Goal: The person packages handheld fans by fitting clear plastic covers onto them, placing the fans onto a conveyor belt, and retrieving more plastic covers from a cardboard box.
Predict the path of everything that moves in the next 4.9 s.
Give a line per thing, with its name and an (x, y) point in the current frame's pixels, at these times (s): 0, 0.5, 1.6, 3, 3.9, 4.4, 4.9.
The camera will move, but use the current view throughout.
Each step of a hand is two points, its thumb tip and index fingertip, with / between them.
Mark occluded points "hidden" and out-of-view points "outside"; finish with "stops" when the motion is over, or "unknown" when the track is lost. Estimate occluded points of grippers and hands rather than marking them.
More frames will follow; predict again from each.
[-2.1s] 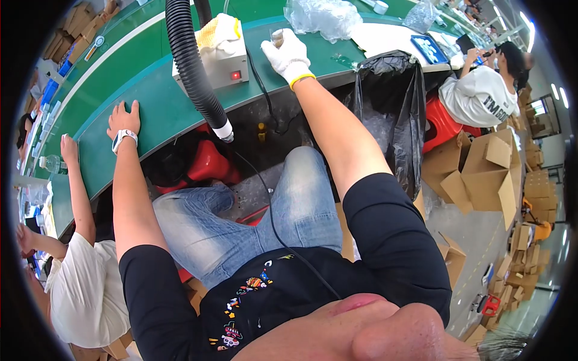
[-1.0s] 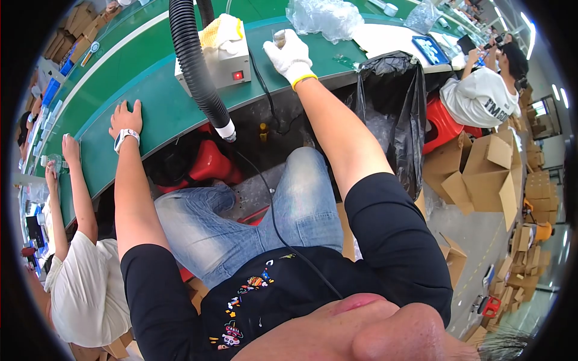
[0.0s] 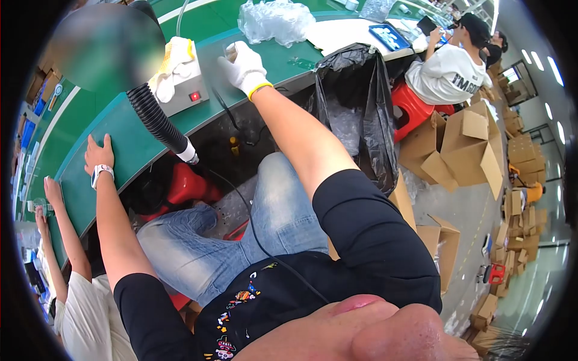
left hand: (107, 134)/(93, 136) (105, 137)/(91, 138) (107, 137)/(95, 139) (106, 137)/(94, 139) (99, 147)/(85, 149) (101, 144)/(86, 146) (103, 140)/(89, 142)

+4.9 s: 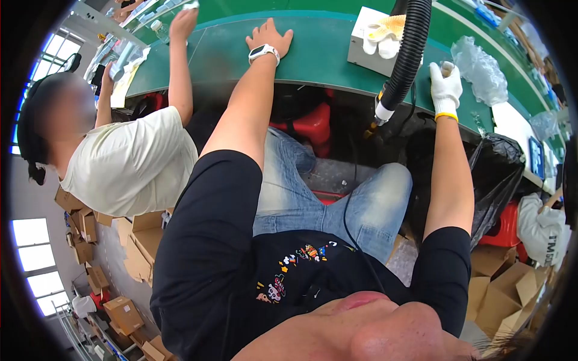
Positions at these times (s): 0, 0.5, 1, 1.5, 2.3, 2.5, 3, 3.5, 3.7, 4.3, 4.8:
left hand: (289, 32)/(272, 23) (293, 32)/(275, 22) (297, 31)/(279, 22) (294, 31)/(276, 22) outside unknown

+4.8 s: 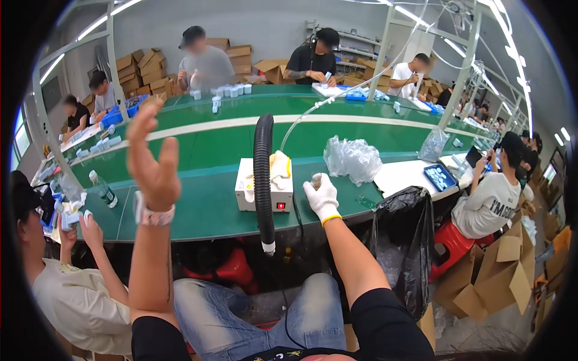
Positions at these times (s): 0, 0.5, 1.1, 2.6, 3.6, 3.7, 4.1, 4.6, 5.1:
light blue handheld fan: (70, 219) (70, 219) (70, 219) (242, 261) (241, 263) (229, 253) (215, 240) (234, 273) (259, 316)
clear plastic cover: (317, 181) (317, 182) (316, 183) (287, 289) hidden hidden hidden (260, 286) (277, 316)
left hand: (173, 140)/(152, 108) (196, 200)/(185, 190) (196, 202)/(186, 193) (265, 254)/(274, 252) (250, 264)/(248, 247) (238, 254)/(239, 241) (217, 249)/(225, 237) (250, 298)/(244, 277) (272, 332)/(269, 313)
right hand: (306, 182)/(315, 179) (305, 182)/(315, 178) (306, 183)/(314, 179) (287, 293)/(292, 277) (261, 276)/(267, 257) (263, 260)/(260, 249) (260, 263)/(251, 257) (272, 305)/(263, 291) (281, 322)/(280, 316)

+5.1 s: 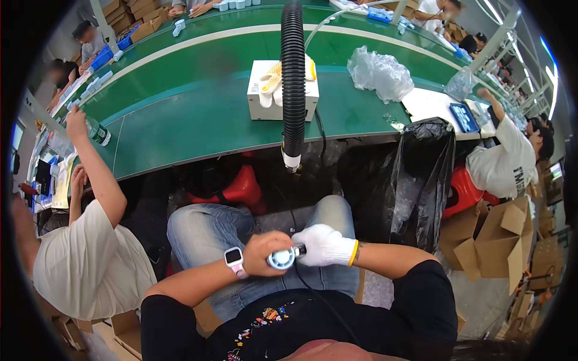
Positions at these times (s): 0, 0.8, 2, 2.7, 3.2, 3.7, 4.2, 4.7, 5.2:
light blue handheld fan: (284, 257) (288, 253) (267, 218) (195, 121) (216, 49) (230, 52) stops
clear plastic cover: (299, 250) (297, 252) (273, 210) (205, 106) (215, 40) (228, 41) stops
clear plastic cover: hidden hidden hidden hidden hidden (345, 138) (284, 186) (275, 180) (276, 183)
small clear plastic bag: hidden hidden hidden hidden (348, 49) (338, 125) (285, 186) (273, 179) (272, 184)
left hand: (290, 267)/(289, 246) (281, 263)/(281, 252) (264, 228)/(261, 206) (178, 141)/(172, 135) (226, 61)/(209, 51) (268, 167)/(276, 163) (267, 173)/(286, 172) (272, 175)/(276, 173) (270, 178)/(270, 166)
right hand: (299, 253)/(297, 246) (303, 259)/(293, 242) (289, 239)/(281, 212) (361, 124)/(364, 114) (358, 62)/(364, 58) (356, 136)/(359, 127) (276, 199)/(279, 179) (282, 199)/(284, 180) (294, 184)/(295, 178)

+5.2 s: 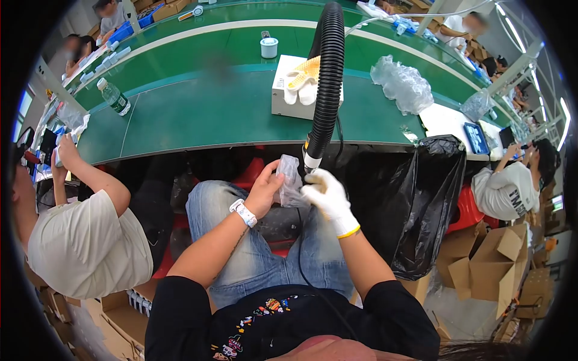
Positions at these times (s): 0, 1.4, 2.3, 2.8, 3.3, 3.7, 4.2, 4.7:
light blue handheld fan: hidden (167, 95) (167, 95) (167, 95) (167, 95) (167, 95) (168, 92) (286, 172)
clear plastic cover: (289, 180) (294, 194) (318, 186) (317, 193) (306, 186) (288, 200) hidden hidden
small clear plastic bag: (290, 182) (293, 194) (325, 188) (327, 210) (431, 193) (415, 235) hidden hidden
left hand: (284, 175)/(285, 163) (296, 187)/(293, 173) (323, 194)/(322, 176) (316, 196)/(319, 172) (290, 172)/(289, 163) (295, 232)/(296, 224) (174, 103)/(159, 99) (291, 174)/(290, 164)
right hand: (307, 184)/(308, 178) (303, 178)/(294, 179) (313, 198)/(309, 201) (310, 221)/(304, 223) (427, 196)/(437, 184) (308, 196)/(298, 184) (299, 190)/(299, 166) (313, 224)/(325, 199)

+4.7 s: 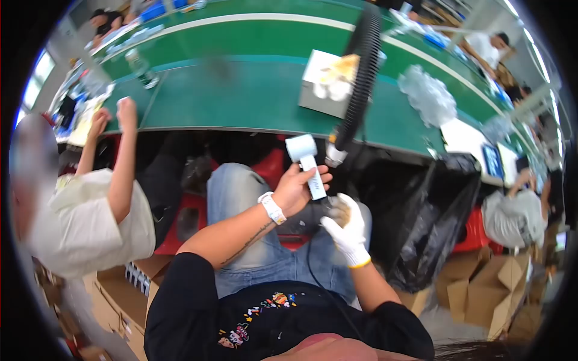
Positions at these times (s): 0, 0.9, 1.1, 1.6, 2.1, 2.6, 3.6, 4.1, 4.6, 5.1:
light blue handheld fan: (307, 163) (316, 184) (302, 187) (296, 185) (299, 201) (287, 181) (273, 167) (270, 178) (316, 205) (301, 208)
clear plastic cover: hidden hidden hidden hidden (311, 203) (305, 179) (297, 168) (301, 179) (354, 211) (471, 297)
left hand: (312, 167)/(312, 157) (302, 185)/(298, 158) (300, 183)/(291, 159) (281, 176)/(275, 152) (289, 195)/(290, 182) (272, 175)/(270, 166) (259, 166)/(258, 156) (253, 174)/(254, 163) (272, 183)/(281, 174) (297, 196)/(297, 186)
right hand: (326, 220)/(340, 196) (311, 205)/(331, 184) (328, 188)/(331, 174) (313, 209)/(303, 192) (312, 224)/(321, 193) (305, 195)/(314, 167) (303, 183)/(307, 172) (305, 194)/(313, 177) (347, 225)/(359, 199) (466, 314)/(471, 308)

